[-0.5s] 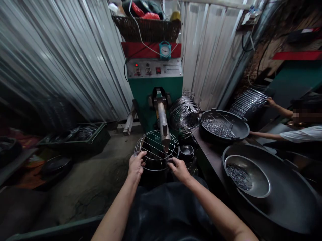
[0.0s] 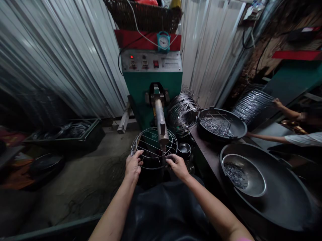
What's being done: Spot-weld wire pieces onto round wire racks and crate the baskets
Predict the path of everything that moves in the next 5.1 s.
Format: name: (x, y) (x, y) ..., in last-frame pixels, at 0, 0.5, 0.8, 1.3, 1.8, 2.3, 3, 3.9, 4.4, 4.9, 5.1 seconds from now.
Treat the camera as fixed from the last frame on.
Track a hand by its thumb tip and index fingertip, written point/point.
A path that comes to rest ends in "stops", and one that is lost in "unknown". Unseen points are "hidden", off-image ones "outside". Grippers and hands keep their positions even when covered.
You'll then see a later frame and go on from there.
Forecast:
left hand: (143, 150)/(138, 153) (144, 148)/(139, 152) (144, 148)/(138, 153) (137, 149)/(138, 153) (142, 157)/(137, 159) (145, 158)/(138, 161) (146, 154)/(139, 154) (148, 152)/(140, 154) (147, 154)/(139, 156) stops
right hand: (166, 159)/(166, 160) (166, 156)/(166, 157) (166, 156)/(166, 157) (187, 167)/(184, 165) unknown

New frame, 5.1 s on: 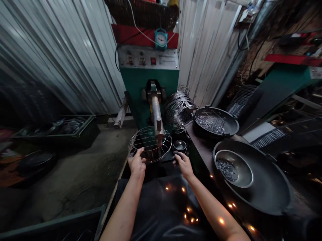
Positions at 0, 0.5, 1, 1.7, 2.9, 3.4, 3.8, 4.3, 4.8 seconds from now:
left hand: (143, 147)/(136, 151) (134, 148)/(134, 153) (137, 145)/(133, 150) (140, 149)/(133, 150) (130, 140)/(132, 145) (135, 150)/(129, 154) (137, 150)/(130, 154) (141, 148)/(135, 150) (141, 147)/(136, 149)
right hand: (175, 154)/(173, 153) (187, 183)/(185, 180) (180, 165)/(179, 166) (162, 155)/(161, 155) (184, 164)/(180, 162) (186, 172)/(184, 173) (180, 159)/(177, 158) (162, 156)/(160, 157) (162, 154)/(160, 155)

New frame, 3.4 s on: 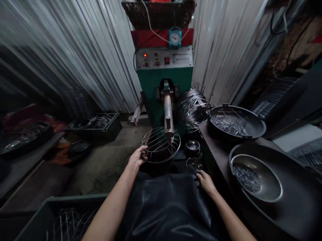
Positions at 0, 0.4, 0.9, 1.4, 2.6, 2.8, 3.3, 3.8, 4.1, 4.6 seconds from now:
left hand: (148, 147)/(142, 150) (149, 147)/(142, 150) (152, 145)/(147, 146) (153, 144)/(148, 146) (152, 145)/(147, 148) (154, 146)/(148, 149) (154, 145)/(148, 147) stops
right hand: (196, 175)/(194, 175) (189, 160)/(186, 158) (172, 155)/(170, 155) (172, 153)/(170, 154) (193, 169)/(193, 170) (182, 154)/(180, 154) (170, 153)/(169, 153) (171, 151)/(169, 151) (171, 150)/(169, 150) (200, 177)/(198, 173)

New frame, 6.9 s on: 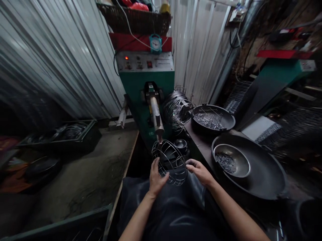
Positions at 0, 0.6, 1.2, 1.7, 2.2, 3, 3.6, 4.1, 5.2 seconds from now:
round wire rack basket: (170, 161) (161, 159) (162, 156) (162, 154) (163, 156) (162, 155) (162, 157) (158, 153) (160, 153)
left hand: (167, 172)/(159, 159) (157, 166)/(158, 160) (160, 161)/(157, 154) (161, 160)/(156, 152) (164, 160)/(157, 153) (163, 158)/(155, 152) (161, 158)/(156, 156) (159, 154)/(153, 153) (159, 154)/(156, 155)
right hand: (185, 166)/(185, 166) (178, 165)/(178, 165) (175, 158)/(175, 159) (173, 154)/(172, 156) (172, 153)/(173, 155) (169, 151)/(170, 153) (170, 153)/(169, 154) (168, 148)/(167, 149) (167, 147)/(168, 150)

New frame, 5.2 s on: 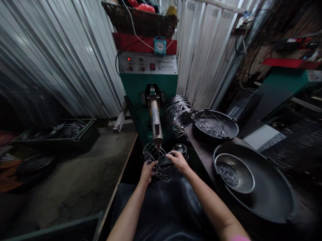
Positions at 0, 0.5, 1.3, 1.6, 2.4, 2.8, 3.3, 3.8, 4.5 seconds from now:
left hand: (157, 162)/(154, 162) (157, 161)/(156, 163) (155, 159)/(157, 161) (153, 164)/(152, 163) (158, 170)/(156, 163) (159, 168)/(155, 160) (158, 165)/(155, 158) (159, 167)/(155, 156) (160, 169)/(155, 159)
right hand: (166, 156)/(167, 158) (169, 164)/(170, 164) (165, 155)/(164, 155) (171, 165)/(171, 165) (170, 164)/(169, 166) (167, 156)/(166, 157) (168, 162)/(169, 163) (168, 162)/(168, 163) (169, 170)/(168, 170)

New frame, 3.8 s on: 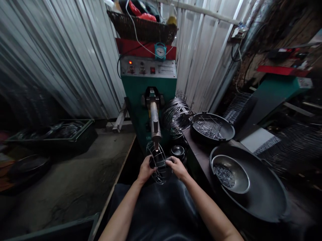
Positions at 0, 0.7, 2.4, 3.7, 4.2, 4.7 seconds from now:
round wire rack basket: (157, 162) (157, 165) hidden (138, 169) (144, 169) (153, 163)
dark-handled pliers: hidden hidden outside (177, 188) (207, 203) hidden
right hand: (165, 161)/(166, 163) (166, 169)/(166, 169) outside/(243, 236) (179, 199)/(180, 182) (211, 214)/(211, 201) (230, 215)/(229, 215)

